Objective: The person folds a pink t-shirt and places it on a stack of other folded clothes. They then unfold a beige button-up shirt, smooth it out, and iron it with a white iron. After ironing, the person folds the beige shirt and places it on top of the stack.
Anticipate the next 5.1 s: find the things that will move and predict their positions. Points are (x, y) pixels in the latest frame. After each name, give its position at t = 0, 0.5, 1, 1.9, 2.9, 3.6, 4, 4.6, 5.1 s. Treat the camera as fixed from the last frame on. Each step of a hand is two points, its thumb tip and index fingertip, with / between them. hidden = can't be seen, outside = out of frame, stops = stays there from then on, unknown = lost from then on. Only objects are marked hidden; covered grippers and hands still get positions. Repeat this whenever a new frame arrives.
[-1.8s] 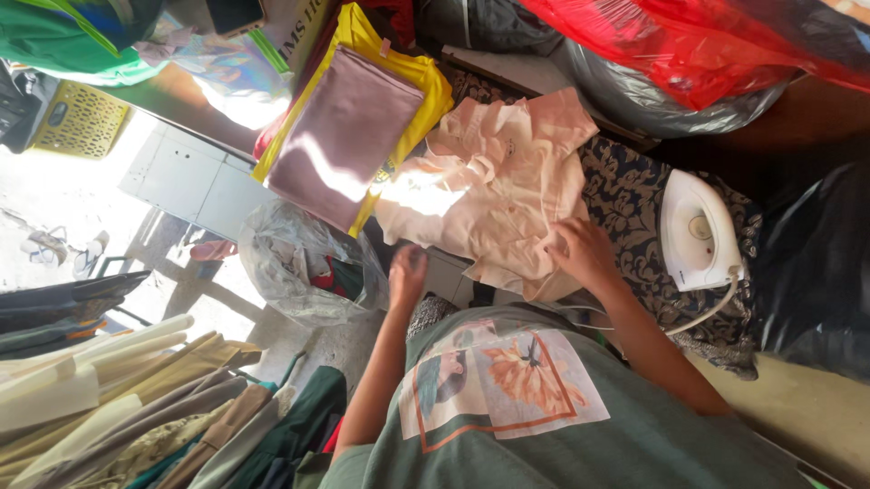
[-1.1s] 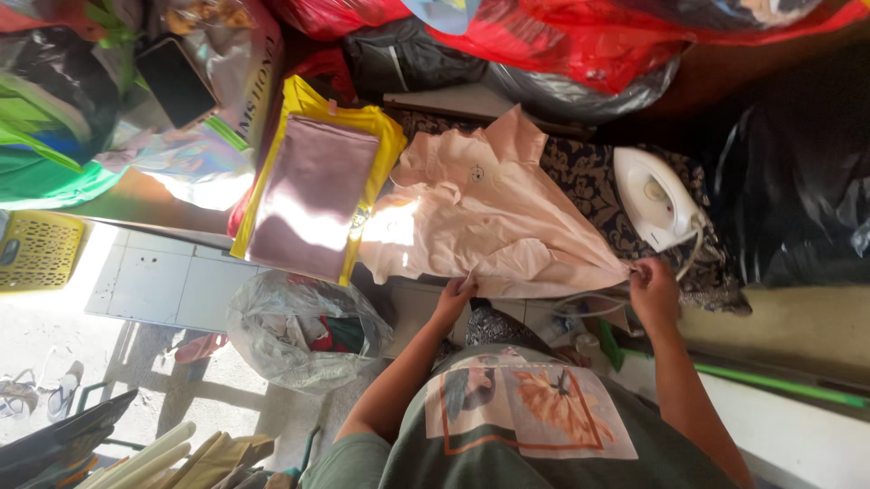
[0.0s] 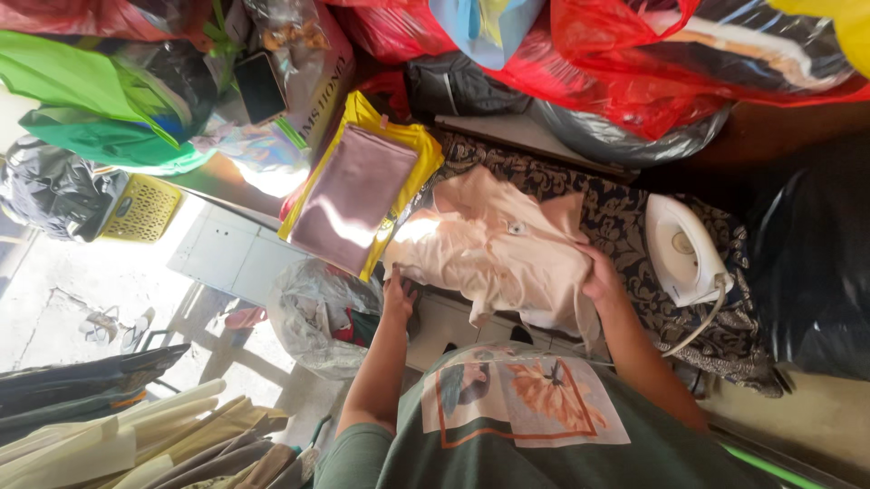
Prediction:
peach-beige button-up shirt: (492, 251) (511, 240) (486, 215) (522, 222) (509, 249) (526, 242) (552, 229) (546, 234) (534, 228)
left hand: (394, 258)/(398, 262) (324, 179)/(317, 178) (405, 219)/(390, 213) (395, 208)/(390, 171) (421, 309)/(406, 309) (505, 248)/(504, 226) (567, 211)/(570, 183) (559, 178)/(553, 168) (501, 140)/(498, 119)
right hand: (576, 239)/(562, 234) (634, 222)/(624, 204) (559, 274)/(571, 262) (649, 229)/(663, 192) (577, 352)/(589, 331) (621, 253)/(631, 243) (654, 265)/(668, 248) (590, 252)/(605, 222) (601, 243)/(622, 214)

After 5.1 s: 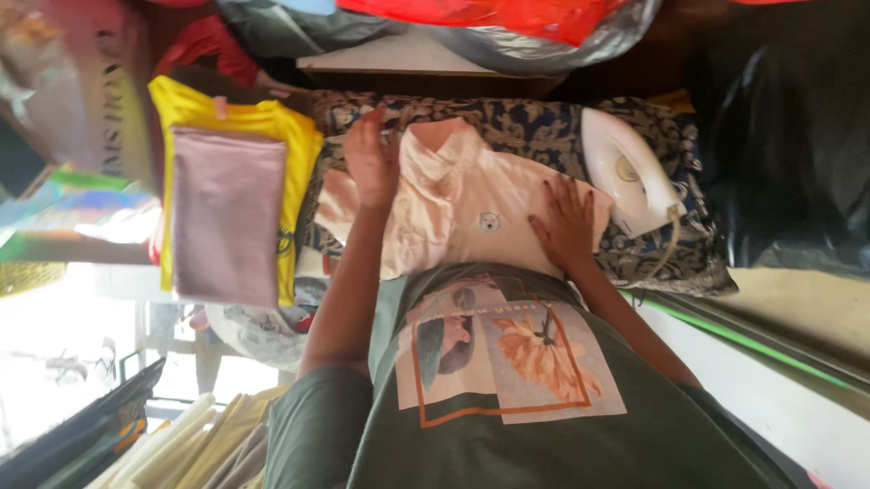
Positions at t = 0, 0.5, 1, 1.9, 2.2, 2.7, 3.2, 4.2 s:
peach-beige button-up shirt: (459, 215) (441, 220) (390, 225) (396, 236) (399, 238) (418, 230) (461, 208) (438, 200)
left hand: (392, 133)/(381, 111) (339, 187)/(315, 174) (247, 214)/(238, 205) (342, 237)/(323, 202) (394, 245)/(387, 211) (498, 228)/(494, 196) (551, 226)/(542, 191) (501, 230)/(497, 205)
right hand: (530, 217)/(546, 183) (466, 197)/(472, 168) (402, 146)/(404, 131) (390, 223)/(395, 191) (528, 258)/(544, 249) (550, 292)/(556, 284) (571, 234)/(571, 203) (629, 158)/(645, 128)

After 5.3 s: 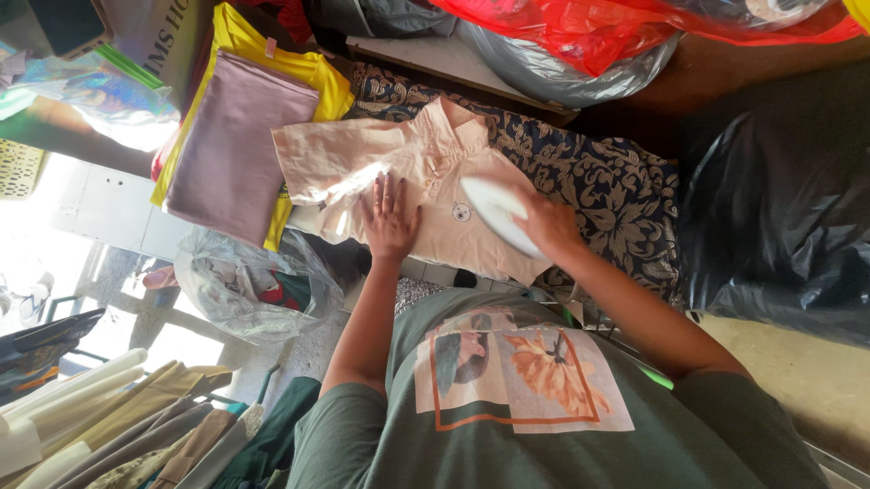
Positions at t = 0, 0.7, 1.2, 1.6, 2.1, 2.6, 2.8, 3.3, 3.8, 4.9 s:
peach-beige button-up shirt: (424, 201) (424, 198) (423, 194) (423, 196) (426, 198) (426, 205) (425, 204) (406, 208) (397, 228) (454, 242)
white iron: (506, 216) (518, 188) (493, 210) (502, 215) (561, 176) (630, 217) (605, 229) stops
left hand: (416, 207)/(400, 178) (415, 207)/(399, 178) (415, 206)/(399, 177) (416, 204)/(401, 176) (415, 207)/(400, 180) (412, 210)/(397, 181) (411, 211)/(395, 182) (338, 205)/(321, 172) (277, 177)/(264, 150) (353, 191)/(340, 182)
right hand: (517, 214)/(512, 185) (522, 180)/(525, 160) (503, 212)/(502, 181) (506, 212)/(503, 185) (565, 167)/(573, 147) (612, 206)/(658, 167) (507, 228)/(521, 195) (519, 244)/(534, 227) (520, 267)/(535, 262) (483, 194)/(495, 183)

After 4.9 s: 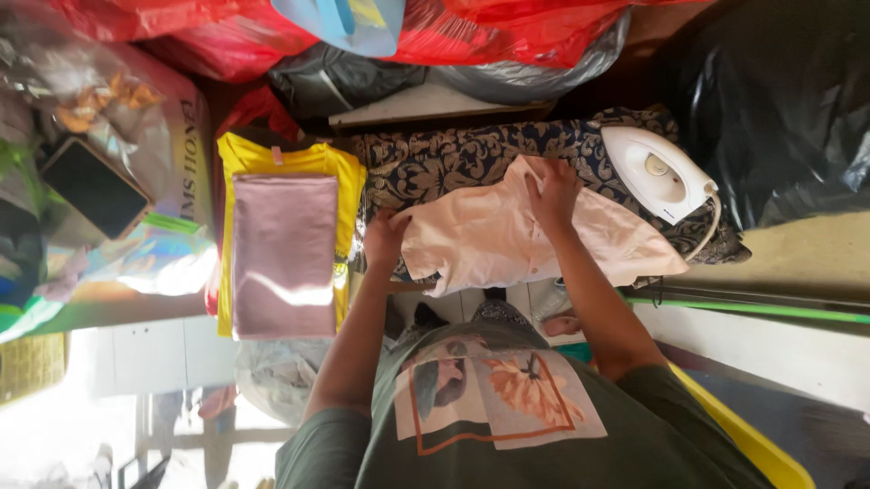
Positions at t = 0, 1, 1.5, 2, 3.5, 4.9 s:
peach-beige button-up shirt: (517, 234) (514, 210) (496, 208) (538, 198) (519, 200) (511, 218)
white iron: (657, 173) (657, 173) (657, 173) (696, 137) (469, 205) (460, 217)
left hand: (409, 220)/(395, 216) (482, 205)/(453, 183) (401, 241)/(399, 249) (416, 225)/(410, 234) (419, 230)/(414, 235) (433, 212)/(405, 185)
right hand: (528, 180)/(536, 167) (487, 201)/(478, 166) (473, 197)/(463, 163) (638, 134)/(644, 105) (478, 204)/(477, 180) (470, 215)/(480, 196)

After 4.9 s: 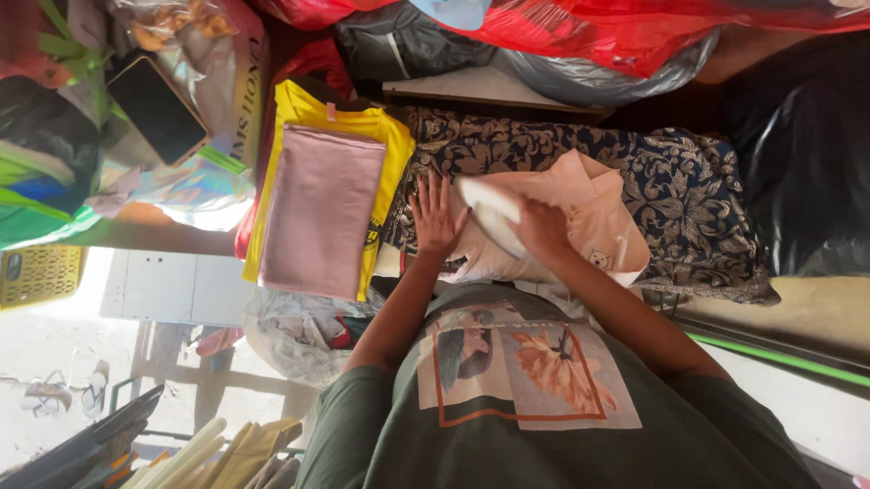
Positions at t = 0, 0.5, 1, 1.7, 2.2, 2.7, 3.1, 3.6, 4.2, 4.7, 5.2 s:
peach-beige button-up shirt: (551, 224) (554, 219) (538, 227) (535, 225) (533, 228) (542, 224) (554, 223) (583, 220) (624, 213) (576, 266) (644, 161)
white iron: (498, 216) (510, 217) (514, 170) (544, 170) (534, 183) (616, 193) (712, 199) (804, 175) stops
left hand: (470, 206)/(444, 175) (461, 209)/(440, 179) (457, 210)/(437, 179) (455, 207)/(435, 178) (457, 208)/(436, 182) (454, 209)/(435, 183) (451, 203)/(435, 177) (530, 236)/(521, 211) (705, 244)/(704, 222) (622, 311)/(593, 274) (421, 99)/(429, 92)
right hand: (508, 216)/(521, 197) (513, 222)/(525, 198) (516, 177)/(531, 162) (541, 171)/(560, 140) (530, 184)/(546, 152) (622, 194)/(629, 160) (722, 196)/(743, 164) (697, 256)/(717, 237) (691, 261)/(692, 225) (645, 241)/(631, 235) outside

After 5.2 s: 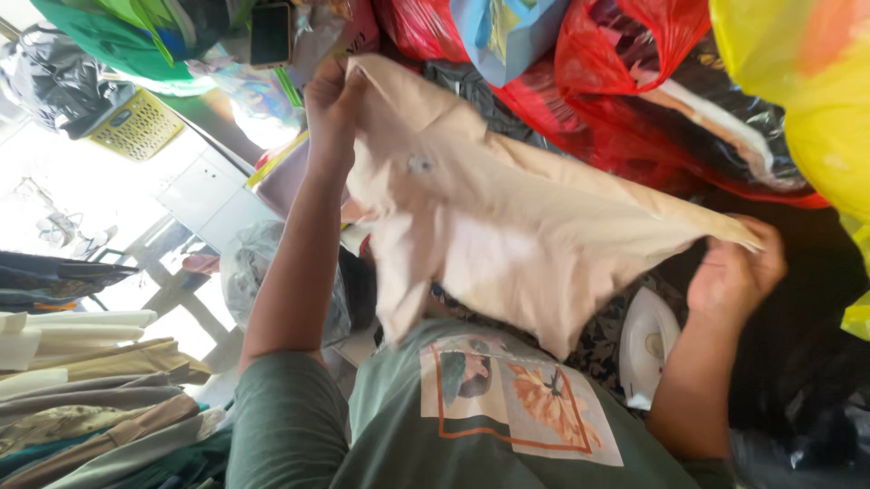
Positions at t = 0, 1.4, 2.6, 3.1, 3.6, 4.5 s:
peach-beige button-up shirt: (503, 217) (481, 199) (491, 216) (486, 216) (475, 206) (489, 215)
left hand: (360, 65)/(369, 65) (396, 190)/(388, 199) (470, 266)/(472, 243) (466, 253)/(456, 217) (456, 250)/(443, 213) (390, 209)/(423, 231)
right hand: (730, 234)/(734, 232) (582, 259)/(579, 257) (481, 276)/(487, 253) (557, 279)/(584, 255) (556, 278)/(583, 254) (458, 264)/(451, 263)

